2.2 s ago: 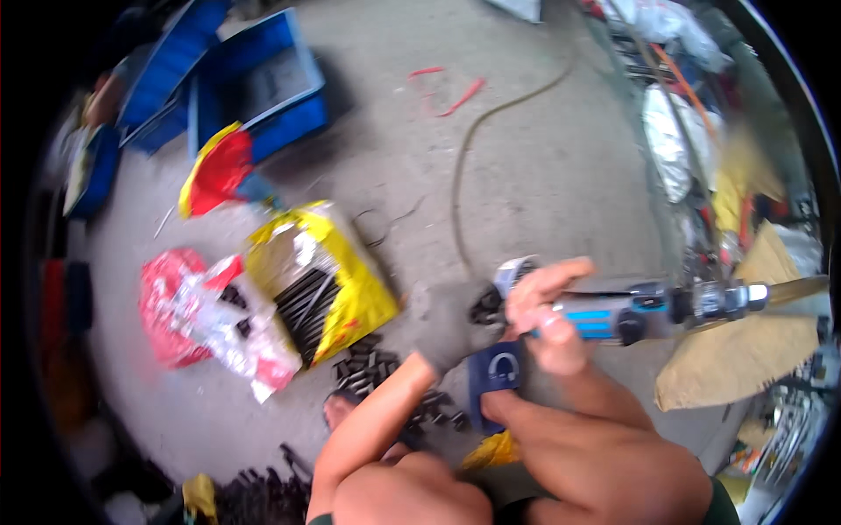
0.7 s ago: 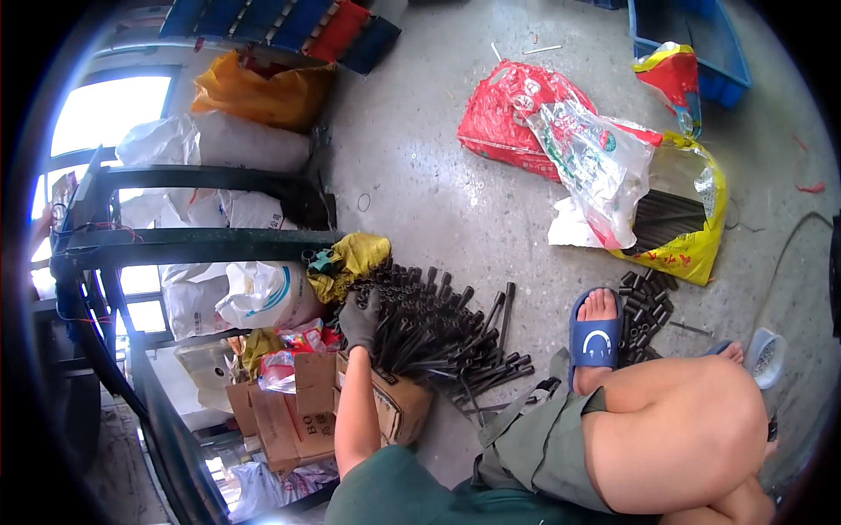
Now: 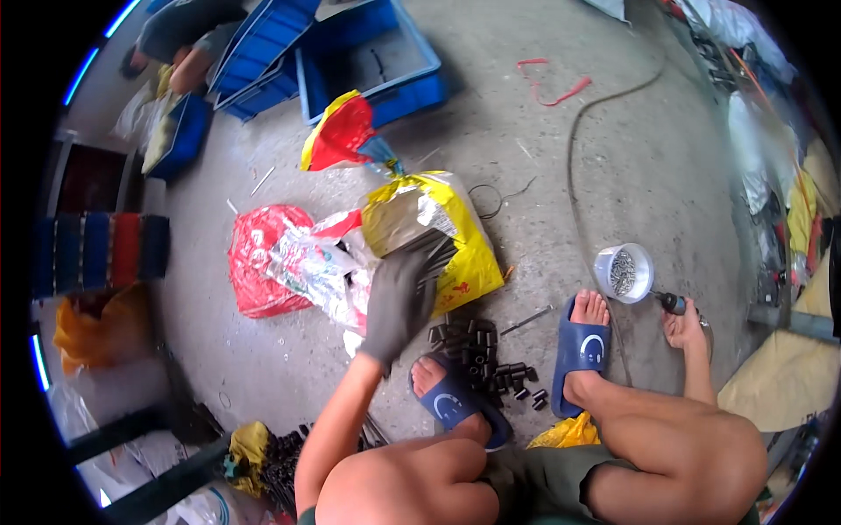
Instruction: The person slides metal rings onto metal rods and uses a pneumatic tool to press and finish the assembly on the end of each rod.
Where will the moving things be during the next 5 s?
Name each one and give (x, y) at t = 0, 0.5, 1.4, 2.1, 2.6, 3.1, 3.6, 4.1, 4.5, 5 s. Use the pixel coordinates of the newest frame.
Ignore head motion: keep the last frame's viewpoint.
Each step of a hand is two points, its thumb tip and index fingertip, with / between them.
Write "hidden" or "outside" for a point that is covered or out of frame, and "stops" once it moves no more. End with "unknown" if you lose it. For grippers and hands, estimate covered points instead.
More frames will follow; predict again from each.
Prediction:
bundle of black metal rods: hidden hidden (421, 244) (421, 260) (529, 294) (539, 299) (541, 293) stops
handful of black metal rings: hidden hidden hidden hidden (587, 307) (579, 293) (598, 275) (576, 282) (591, 276) (577, 279)
left hand: (430, 287)/(420, 255) (439, 243)/(429, 247) (414, 242)/(408, 244) (441, 257)/(455, 247) (540, 288)/(546, 268) (546, 300)/(556, 276) stops
right hand: (626, 488)/(604, 475) (530, 359)/(527, 349) (514, 371)/(511, 361) (505, 383)/(502, 373) (577, 319)/(573, 299) (581, 291)/(570, 287) (579, 293)/(578, 269) (561, 297)/(562, 272) (604, 276)/(597, 262) (586, 277)/(575, 252)

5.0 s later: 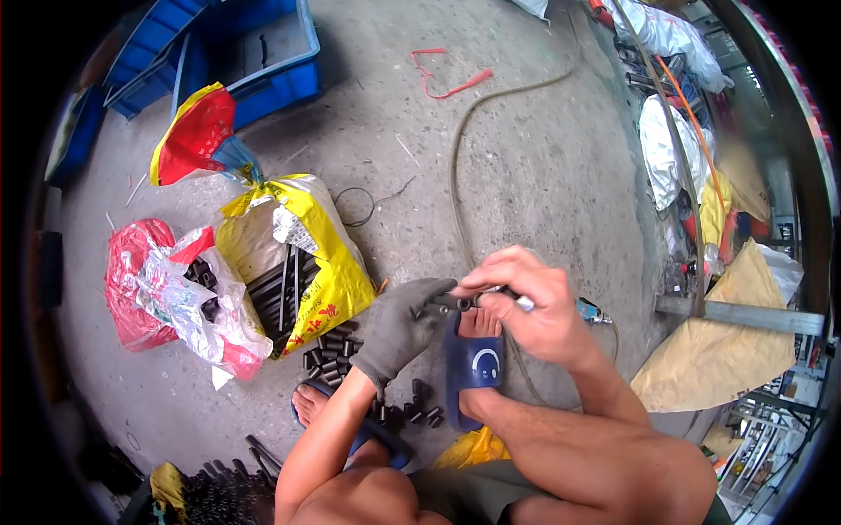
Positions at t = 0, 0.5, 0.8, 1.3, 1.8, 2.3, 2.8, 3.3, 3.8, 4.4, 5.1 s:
bundle of black metal rods: (435, 307) (416, 309) (406, 311) (398, 313) (388, 315) (394, 298) (427, 304) (454, 310) (449, 308) (450, 303) (430, 317)
handful of black metal rings: (467, 301) hidden hidden hidden (388, 315) (394, 298) (427, 304) hidden hidden (451, 301) (430, 317)
pinch of small silver screws: hidden hidden hidden hidden hidden hidden (524, 281) (460, 296) (452, 294) (472, 289) hidden
left hand: (438, 316)/(446, 286) (433, 318)/(434, 289) (425, 321)/(426, 298) (414, 317)/(408, 296) (420, 305)/(412, 275) (436, 280)/(422, 284) (463, 288)/(450, 286) (483, 307)/(480, 270) (485, 308)/(478, 270) (477, 304)/(467, 260) (474, 322)/(442, 273)
right hand: (478, 297)/(464, 269) (432, 330)/(418, 295) (432, 322)/(412, 297) (403, 323)/(393, 299) (504, 288)/(503, 275) (491, 288)/(489, 280) (528, 287)/(520, 281) (470, 298)/(466, 282) (463, 297)/(461, 285) (472, 298)/(469, 288) (543, 284)/(522, 290)

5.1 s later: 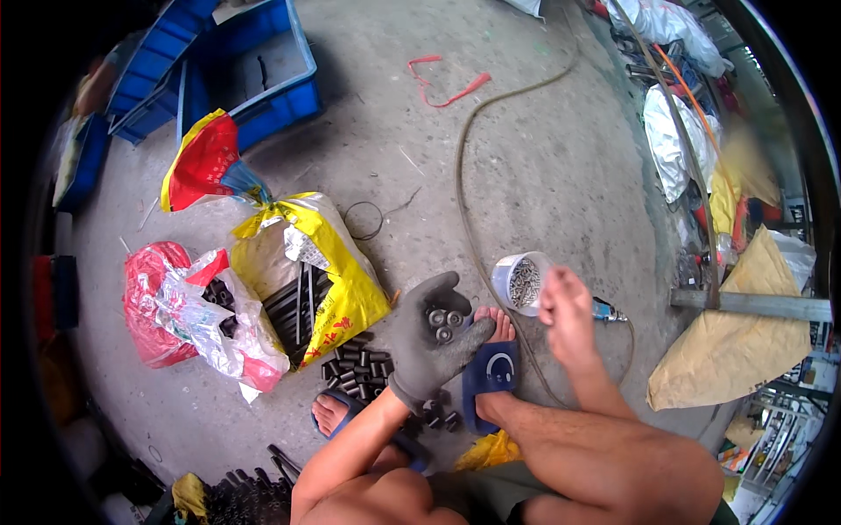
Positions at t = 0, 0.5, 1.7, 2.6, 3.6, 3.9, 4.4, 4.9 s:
blue and silver pneumatic screwdriver: (603, 310) (599, 307) (609, 292) (602, 286) (648, 315) (629, 310) (573, 357) outside
bundle of black metal rods: (444, 324) (439, 310) (464, 298) (473, 284) (470, 302) (498, 305) (444, 326) (281, 519)
left hand: (487, 328)/(454, 281) (466, 295)/(455, 298) (496, 305)/(475, 296) (504, 290)/(486, 285) (503, 313)/(481, 300) (516, 323)/(503, 302) (446, 347)/(427, 334) (294, 512)/(286, 519)
right hand: (556, 286)/(536, 293) (596, 288)/(581, 303) (524, 293)/(535, 230) (516, 280)/(531, 240) (549, 301)/(560, 259) (556, 297)/(567, 253) (457, 341)/(441, 270) outside

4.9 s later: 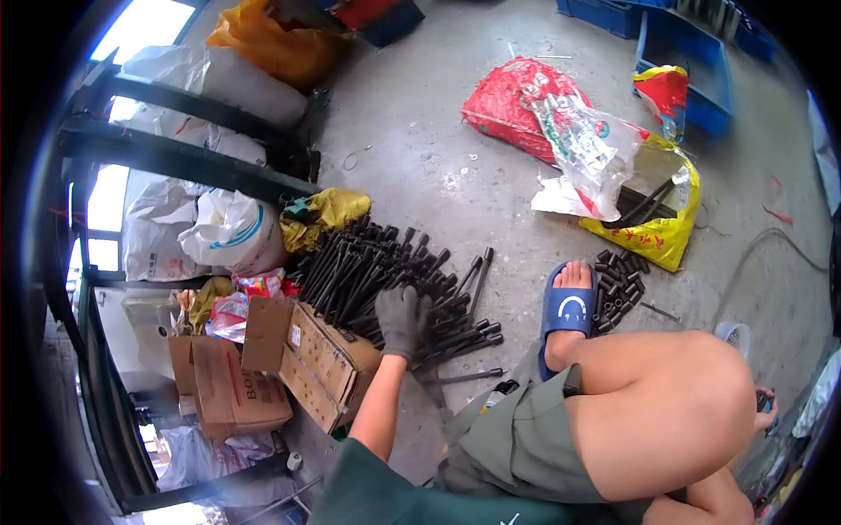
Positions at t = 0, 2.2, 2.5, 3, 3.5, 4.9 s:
blue and silver pneumatic screwdriver: (765, 404) (765, 363) stops
bundle of black metal rods: hidden (655, 191) (692, 250) (688, 293) (693, 295) (703, 297)
handful of black metal rings: hidden hidden hidden hidden (711, 322) (734, 303)
left hand: (428, 301)/(414, 297) (663, 189)/(665, 195) (702, 262)/(706, 250) (692, 301)/(708, 291) (693, 302)/(706, 290) (703, 306)/(712, 296)
right hand: (656, 450)/(650, 374) (623, 369)/(632, 356) (611, 369)/(617, 355) (617, 374)/(621, 361) (704, 326)/(714, 316) (730, 305)/(737, 294)

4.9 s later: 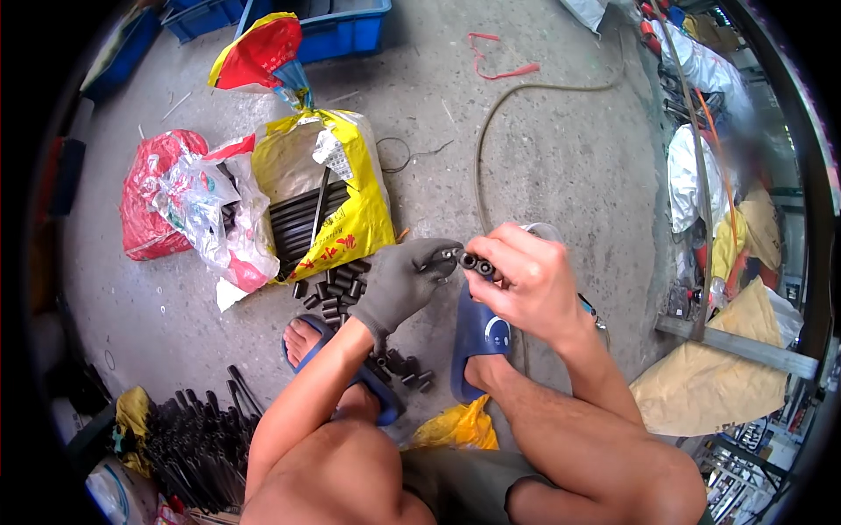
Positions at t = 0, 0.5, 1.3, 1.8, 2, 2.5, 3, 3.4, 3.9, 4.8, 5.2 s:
bundle of black metal rods: (442, 260) (442, 271) (434, 258) (436, 254) (426, 247) (446, 244) (435, 260) (433, 267) (437, 268) (447, 269) (461, 251)
handful of black metal rings: (478, 265) (488, 271) (473, 253) (472, 253) (451, 237) (471, 239) hidden hidden hidden (447, 269) (461, 251)
left hand: (448, 270)/(454, 249) (453, 278)/(457, 256) (444, 269)/(448, 242) (446, 273)/(446, 247) (439, 270)/(433, 244) (444, 263)/(447, 240) (448, 271)/(454, 246) (439, 277)/(443, 256) (411, 273)/(407, 247) (479, 268)/(467, 251) (494, 246)/(475, 248)
right hand: (474, 271)/(475, 252) (477, 279)/(481, 255) (489, 262)/(486, 242) (488, 267)/(487, 254) (472, 279)/(472, 270) (416, 371)/(417, 367) (482, 264)/(484, 256) (470, 259)/(473, 250) (410, 264)/(411, 253) (512, 269)/(512, 261) (546, 252)/(547, 244)

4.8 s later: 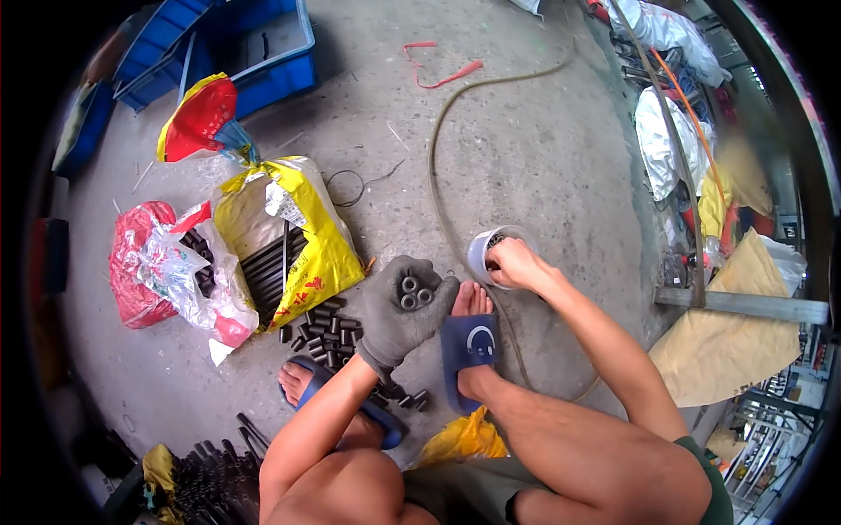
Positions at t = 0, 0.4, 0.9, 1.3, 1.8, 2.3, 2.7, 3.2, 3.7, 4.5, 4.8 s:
bundle of black metal rods: (414, 293) (424, 273) (434, 285) (438, 284) (441, 283) (444, 284) (440, 286) (439, 288) (431, 295) (428, 285) (418, 284)
handful of black metal rings: (414, 293) (424, 273) (432, 279) (438, 284) (441, 283) (444, 284) (440, 286) (439, 288) (435, 287) (428, 285) (418, 284)
pinch of small silver screws: hidden (518, 239) (431, 271) (463, 265) (456, 283) (446, 284) hidden hidden hidden hidden hidden
left hand: (445, 286)/(431, 271) (457, 262)/(437, 267) (469, 293)/(461, 264) (470, 283)/(459, 247) (472, 287)/(457, 250) (469, 292)/(460, 259) (466, 295)/(455, 257) (467, 295)/(458, 269) (463, 296)/(461, 270) (458, 277)/(441, 283) (450, 268)/(428, 283)
right hand: (493, 273)/(492, 265) (520, 252)/(520, 244) (444, 269)/(441, 257) (467, 272)/(466, 260) (457, 288)/(465, 282) (443, 290)/(452, 281) (433, 310)/(441, 283) (438, 307)/(445, 283) (429, 293)/(438, 273) (568, 282)/(557, 295) (579, 274)/(564, 282)

